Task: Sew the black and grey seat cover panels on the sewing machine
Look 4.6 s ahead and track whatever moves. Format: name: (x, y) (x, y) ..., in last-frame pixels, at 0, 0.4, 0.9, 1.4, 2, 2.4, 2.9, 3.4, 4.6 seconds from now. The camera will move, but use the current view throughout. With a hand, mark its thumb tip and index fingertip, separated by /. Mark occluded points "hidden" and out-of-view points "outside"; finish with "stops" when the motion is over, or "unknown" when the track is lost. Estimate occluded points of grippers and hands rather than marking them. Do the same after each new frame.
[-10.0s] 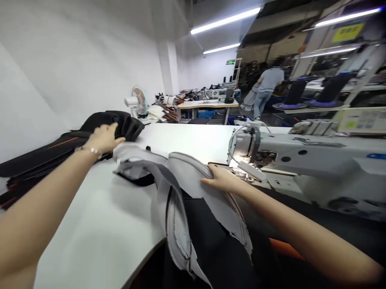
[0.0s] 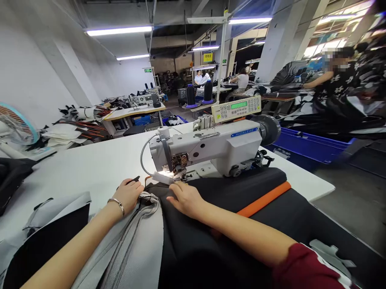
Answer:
black seat cover panel with orange stripe: (223, 237) (213, 233) (213, 235) (213, 245) (213, 247) (217, 202) (216, 233) (217, 233) (215, 242)
grey-backed seat cover panel: (109, 249) (109, 248) (106, 257) (106, 255) (115, 248) (126, 222) (124, 239) (132, 237) (134, 233)
left hand: (135, 193)/(141, 193) (133, 195)/(139, 194) (138, 195)/(140, 196) (138, 190)/(138, 191) (142, 196)/(142, 203) (143, 188)/(144, 195) (159, 179)/(154, 183) unknown
right hand: (166, 198)/(167, 190) (172, 186)/(165, 180) (179, 195)/(182, 193) (152, 202)/(155, 199) (152, 202)/(151, 197) (143, 207)/(146, 199) (170, 203)/(167, 204) (171, 204)/(163, 197) (176, 201)/(171, 205)

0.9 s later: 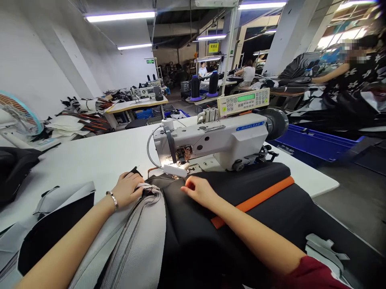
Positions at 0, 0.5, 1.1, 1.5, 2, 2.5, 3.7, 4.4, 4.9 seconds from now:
black seat cover panel with orange stripe: (214, 225) (213, 234) (213, 236) (218, 195) (217, 224) (217, 223) (215, 231) stops
grey-backed seat cover panel: (112, 241) (111, 239) (119, 233) (130, 211) (128, 226) (136, 224) (138, 220) stops
left hand: (141, 186)/(143, 186) (141, 181)/(141, 182) (146, 186)/(145, 193) (146, 179)/(147, 186) (161, 171)/(156, 175) unknown
right hand: (181, 187)/(184, 185) (154, 192)/(158, 190) (155, 193)/(154, 188) (146, 197)/(149, 190) (172, 195)/(170, 195) (173, 195)/(165, 188) (178, 192)/(173, 196) (173, 189)/(174, 194) (174, 191)/(173, 193)

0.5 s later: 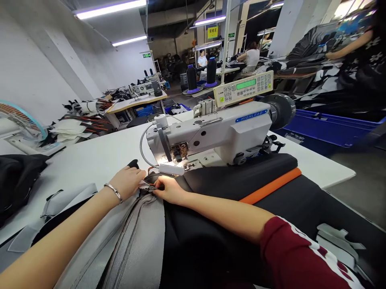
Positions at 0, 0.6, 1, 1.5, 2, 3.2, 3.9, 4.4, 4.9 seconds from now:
black seat cover panel with orange stripe: (214, 233) (214, 234) (219, 192) (218, 222) (219, 222) (216, 230) (216, 229) stops
grey-backed seat cover panel: (112, 241) (119, 235) (130, 212) (129, 226) (136, 225) (138, 221) (137, 220) (139, 221) (142, 218)
left hand: (139, 182)/(140, 183) (143, 187)/(143, 194) (144, 180)/(146, 186) (161, 170)/(156, 174) unknown
right hand: (154, 192)/(157, 190) (154, 193)/(153, 188) (145, 198)/(148, 190) (172, 194)/(169, 194) (173, 194)/(165, 187) (177, 191)/(173, 195) (173, 188)/(174, 193) (174, 190)/(173, 192) (176, 192)/(173, 191)

